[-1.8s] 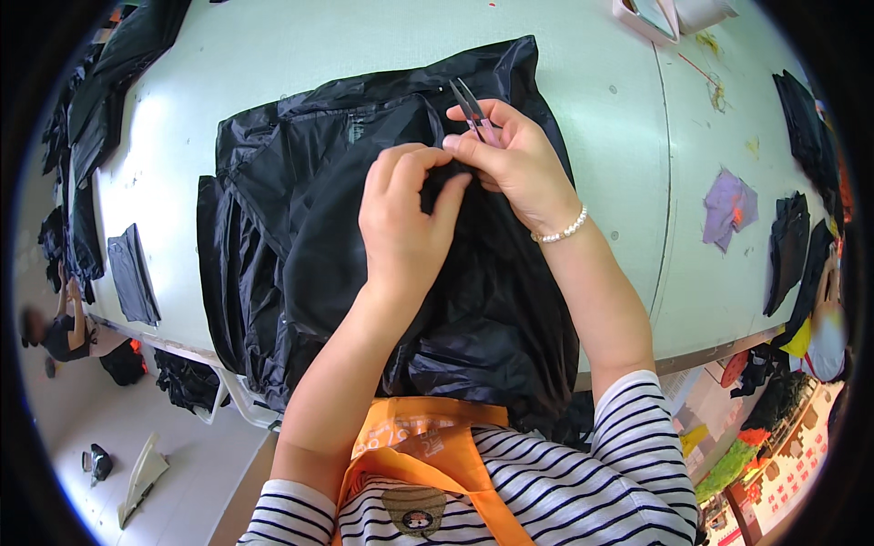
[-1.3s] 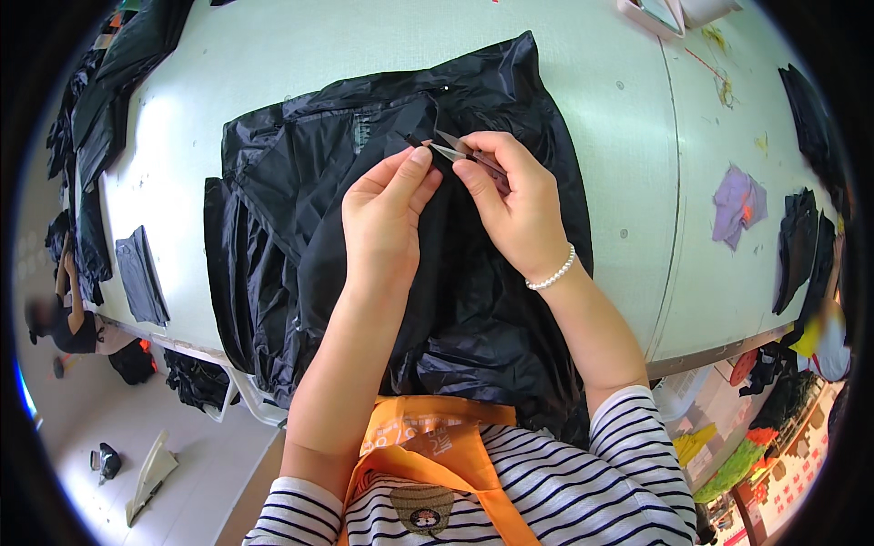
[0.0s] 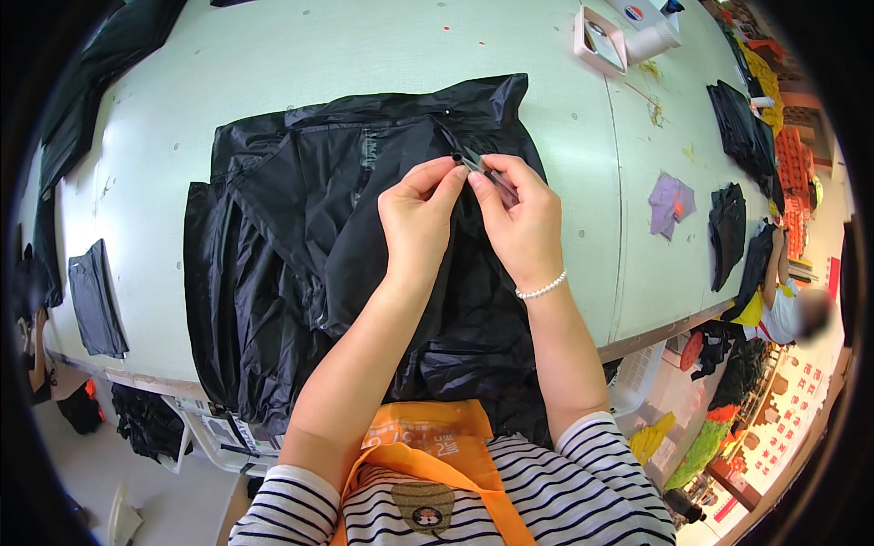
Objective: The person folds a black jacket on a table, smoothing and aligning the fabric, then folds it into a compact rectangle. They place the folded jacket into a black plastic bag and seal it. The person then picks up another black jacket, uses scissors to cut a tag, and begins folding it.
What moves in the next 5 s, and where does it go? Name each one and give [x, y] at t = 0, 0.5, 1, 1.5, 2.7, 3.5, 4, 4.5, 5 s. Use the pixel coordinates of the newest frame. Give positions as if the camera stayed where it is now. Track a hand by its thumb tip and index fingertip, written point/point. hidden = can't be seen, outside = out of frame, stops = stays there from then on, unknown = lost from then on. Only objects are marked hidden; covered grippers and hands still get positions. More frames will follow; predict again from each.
black jacket: [382, 259] [386, 259] [343, 267] [305, 268] [278, 252] [282, 256] [364, 273] [358, 288] [366, 277]
pink thread snips: [489, 176] [489, 160] [524, 190] [263, 158] [264, 167] [356, 134] [605, 258] [602, 297] [601, 266]
left hand: [458, 171]/[457, 165] [459, 172]/[458, 163] [255, 203]/[240, 201] [280, 191]/[276, 184] [284, 179]/[284, 175] [254, 188]/[254, 180] [376, 318]/[374, 303] [339, 306]/[342, 301] [331, 195]/[317, 164]
right hand: [475, 176]/[483, 166] [478, 168]/[480, 161] [512, 189]/[512, 178] [290, 171]/[309, 164] [304, 174]/[314, 163] [390, 139]/[404, 130] [591, 250]/[605, 242] [379, 301]/[394, 295] [595, 269]/[606, 265]

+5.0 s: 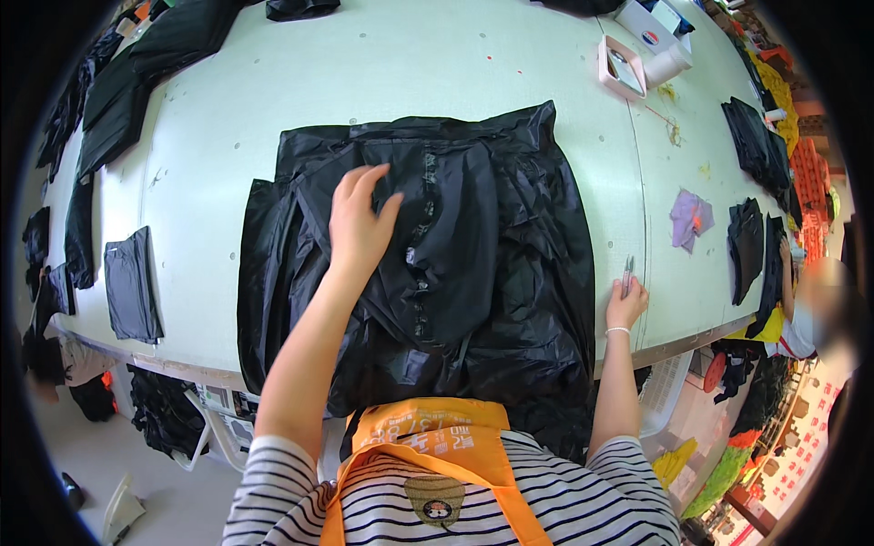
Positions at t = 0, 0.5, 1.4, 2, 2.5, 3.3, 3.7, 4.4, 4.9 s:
black jacket: [423, 273] [424, 252] [421, 247] [419, 269] [417, 283] [422, 274] stops
pink thread snips: [628, 277] [499, 150] [440, 142] [636, 267] [637, 274] stops
left hand: [395, 198]/[384, 170] [424, 151]/[425, 146] [419, 141]/[419, 139] [359, 396]/[352, 404] [427, 327]/[428, 320] [345, 246]/[338, 235] [292, 245]/[295, 241] [410, 338]/[417, 327] [308, 215]/[312, 214]
right hand: [624, 281]/[633, 277] [500, 169]/[509, 156] [442, 153]/[446, 146] [631, 263]/[644, 257] [412, 323]/[416, 325] [434, 284]/[424, 247] [469, 264]/[468, 256] [525, 193]/[535, 204] [385, 321]/[378, 279]

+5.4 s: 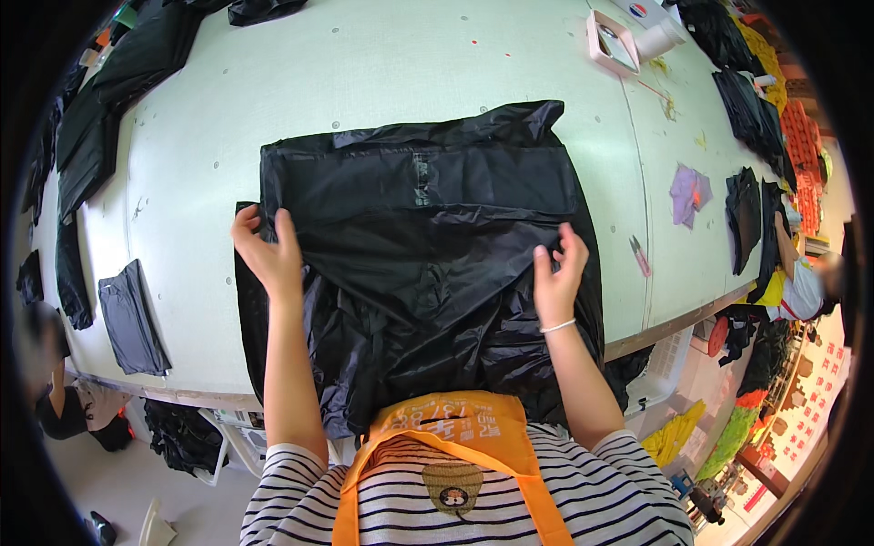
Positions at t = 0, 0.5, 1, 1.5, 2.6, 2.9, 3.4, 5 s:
left hand: [293, 216]/[270, 210] [298, 248]/[281, 240] [403, 235]/[417, 205] [393, 242]/[412, 209] [413, 242]/[410, 224] [408, 243]/[388, 236] [408, 244]/[390, 235] [397, 149]/[393, 145]
right hand: [531, 251]/[549, 231] [428, 244]/[425, 206] [446, 208]/[438, 184] [418, 143]/[417, 122] [430, 282]/[429, 268] [426, 208]/[431, 207] [430, 137]/[431, 151] [631, 257]/[639, 252]

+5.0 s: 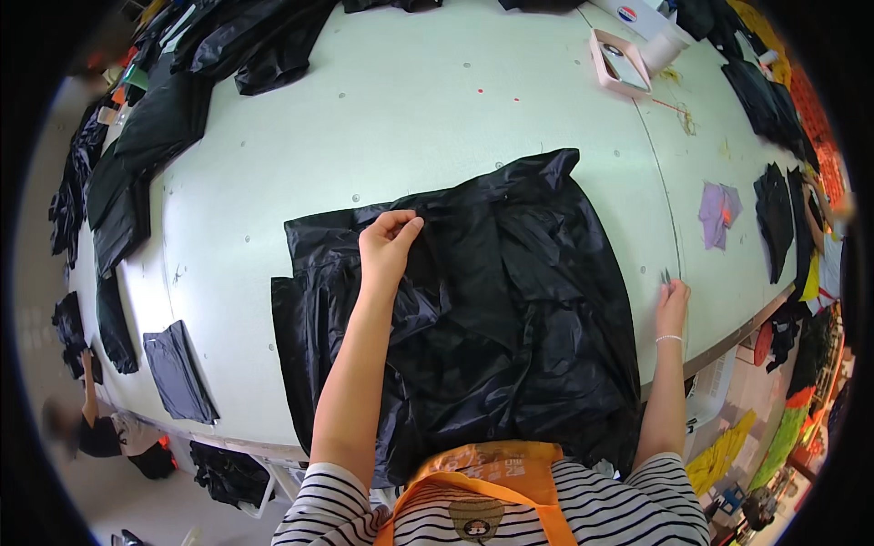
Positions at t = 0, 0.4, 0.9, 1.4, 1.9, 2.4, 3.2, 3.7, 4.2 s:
black jacket: [457, 321] [457, 320] [446, 323] [446, 319] [447, 320] [458, 334] [444, 338] [449, 328] [449, 323]
pink thread snips: [666, 284] [499, 221] [431, 213] [435, 215] [570, 202] [665, 289] stops
left hand: [417, 219]/[412, 214] [422, 220]/[417, 216] [420, 225]/[417, 222] [420, 226]/[417, 221] [414, 276]/[409, 248] [433, 334]/[433, 312] [429, 322]/[429, 310] [436, 313]/[435, 298] [434, 292]/[432, 273]
right hand: [665, 287]/[672, 280] [493, 226]/[501, 214] [436, 221]/[443, 207] [432, 220]/[442, 210] [565, 209]/[575, 200] [534, 340]/[537, 302] [444, 334]/[441, 314] [445, 297]/[447, 291] [440, 269]/[440, 263]

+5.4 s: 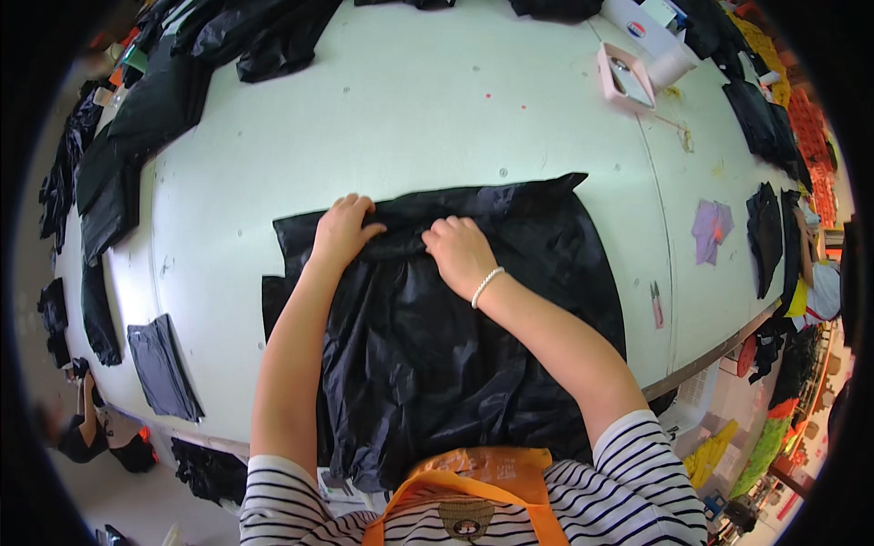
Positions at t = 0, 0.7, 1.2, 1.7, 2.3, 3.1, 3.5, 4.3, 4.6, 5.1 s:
black jacket: [448, 325] [442, 328] [441, 324] [469, 303] [448, 314] [454, 314] [442, 317] [444, 330] [457, 325] [451, 345]
pink thread snips: [657, 304] [657, 304] [657, 304] [657, 304] [657, 304] [657, 304] [657, 304] [657, 304] [658, 291] [590, 294]
left hand: [376, 222]/[369, 207] [379, 224]/[373, 219] [365, 234]/[369, 220] [454, 249]/[459, 214] [493, 218]/[494, 197] [499, 211]/[493, 208] [502, 200]/[498, 203] [340, 221]/[339, 223] [277, 298]/[267, 302] [319, 288]/[319, 283]
right hand: [432, 246]/[432, 246] [431, 248]/[431, 247] [426, 211]/[437, 196] [465, 216]/[472, 193] [513, 204]/[512, 190] [504, 207]/[508, 206] [517, 209]/[517, 201] [533, 199]/[538, 192] [653, 288]/[662, 273] [585, 286]/[593, 271]

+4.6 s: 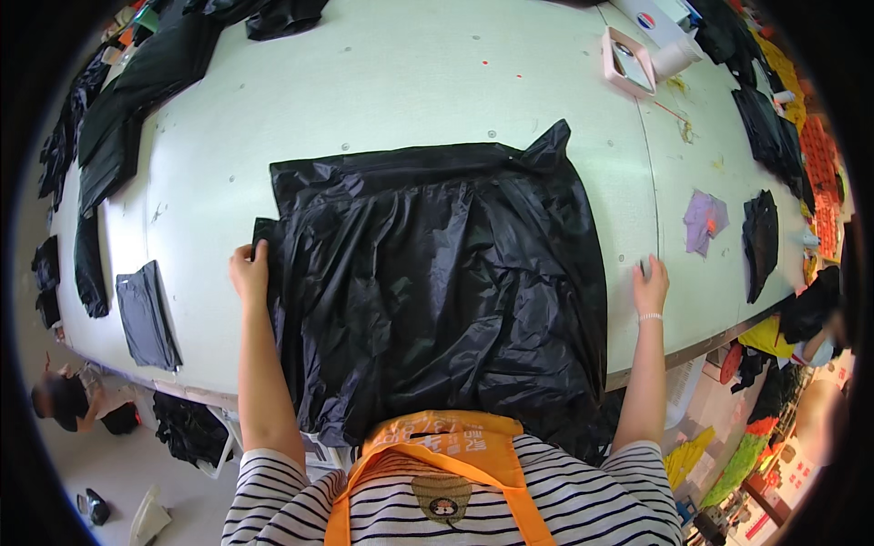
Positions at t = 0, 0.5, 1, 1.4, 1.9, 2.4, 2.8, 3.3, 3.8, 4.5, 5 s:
black jacket: [437, 284] [430, 296] [349, 361] [325, 358] [313, 366] [315, 371] [318, 372] [326, 382] [317, 379] [320, 383] [337, 374]
pink thread snips: [645, 272] [570, 254] [244, 305] [216, 314] [203, 325] [202, 330] [212, 321] [181, 314] [219, 337] [212, 351] [244, 297]
left hand: [262, 244]/[252, 248] [303, 233]/[304, 229] [289, 294]/[281, 265] [278, 292]/[268, 278] [255, 289]/[263, 274] [257, 291]/[263, 276] [260, 293]/[267, 279] [283, 305]/[274, 295] [266, 299]/[257, 302] stops
right hand: [640, 269]/[650, 256] [568, 250]/[577, 238] [267, 274]/[263, 258] [272, 259]/[254, 246] [272, 287]/[264, 260] [259, 294]/[255, 275] [273, 288]/[271, 269] [221, 277]/[216, 259] [286, 294]/[280, 277] [276, 304]/[266, 286] [305, 254]/[307, 217]

